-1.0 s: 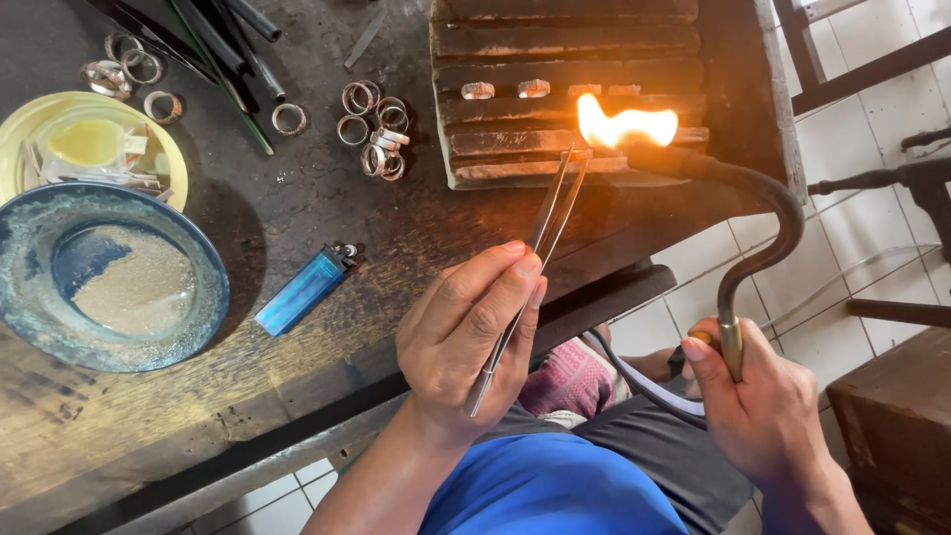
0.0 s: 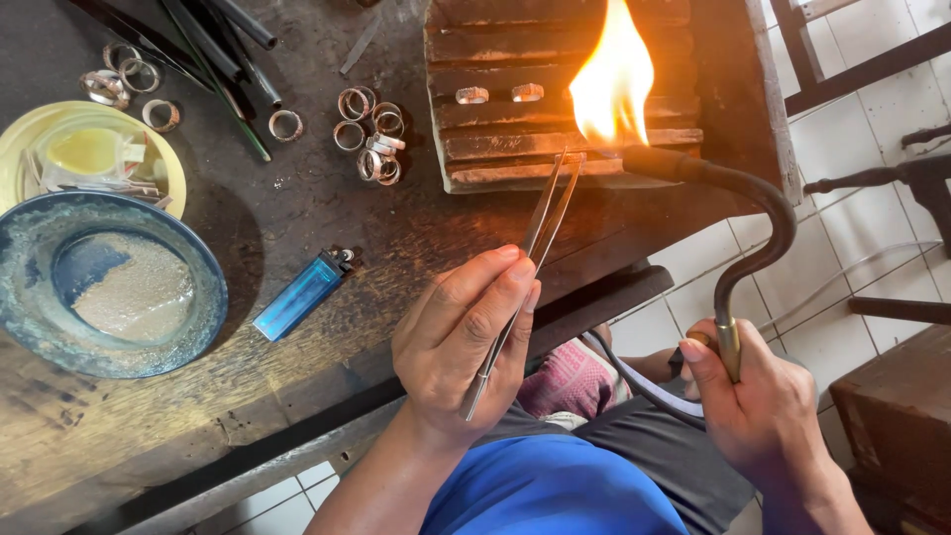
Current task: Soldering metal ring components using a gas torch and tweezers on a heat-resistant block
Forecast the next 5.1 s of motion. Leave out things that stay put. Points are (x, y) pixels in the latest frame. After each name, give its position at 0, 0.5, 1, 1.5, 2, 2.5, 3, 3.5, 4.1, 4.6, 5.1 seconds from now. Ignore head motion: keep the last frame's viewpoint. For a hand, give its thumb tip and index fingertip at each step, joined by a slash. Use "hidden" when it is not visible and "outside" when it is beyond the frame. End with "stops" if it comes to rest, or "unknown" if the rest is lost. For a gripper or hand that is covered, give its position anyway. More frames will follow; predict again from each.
metal tweezers: (522, 285) (521, 278) (517, 263) (504, 262) (496, 258) (511, 262) (514, 274) (504, 272) (538, 261) (527, 273) (518, 278)
gas torch with curved neck: (767, 254) (765, 255) (775, 242) (778, 232) (796, 217) (794, 232) (746, 251) (770, 251) (766, 246) (745, 256) (757, 260)
left hand: (531, 289)/(530, 270) (528, 283)/(525, 265) (527, 262)/(521, 239) (515, 268)/(505, 245) (508, 262)/(494, 243) (520, 265)/(516, 245) (522, 275)/(522, 259) (514, 277)/(505, 259) (547, 268)/(544, 249) (534, 279)/(530, 265) (528, 283)/(519, 270)
right hand: (696, 347)/(698, 349) (697, 347)/(698, 347) (703, 335)/(702, 339) (711, 325)/(712, 329) (764, 331)/(758, 330) (754, 344)/(759, 345) (723, 360)/(737, 369) (724, 356)/(728, 353) (707, 342)/(722, 347) (700, 348)/(706, 349) (701, 348)/(707, 355)

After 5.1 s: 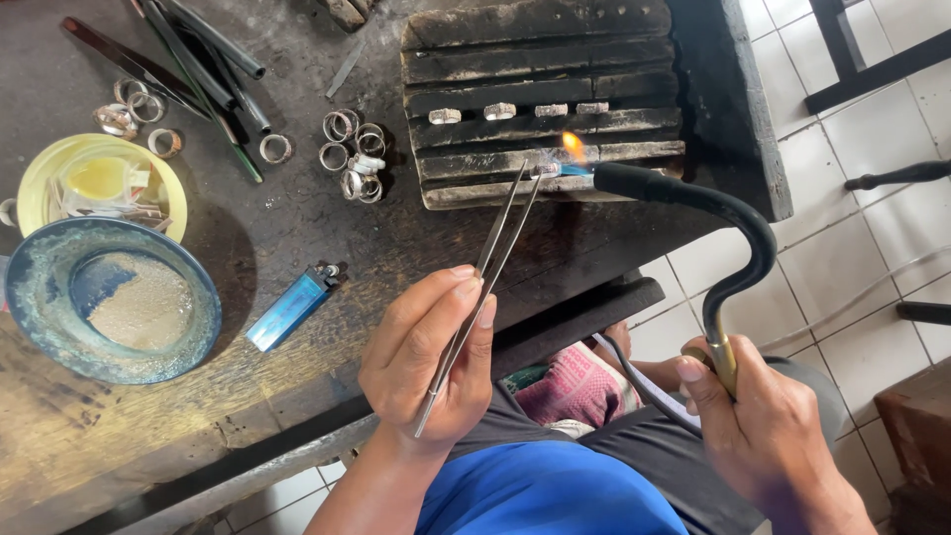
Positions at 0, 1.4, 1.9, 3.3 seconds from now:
gas torch with curved neck: (750, 273) (754, 288) (768, 288) (797, 292)
right hand: (691, 363)/(699, 371) (696, 377)/(706, 370) (705, 374)/(715, 373) (737, 388)/(755, 369)

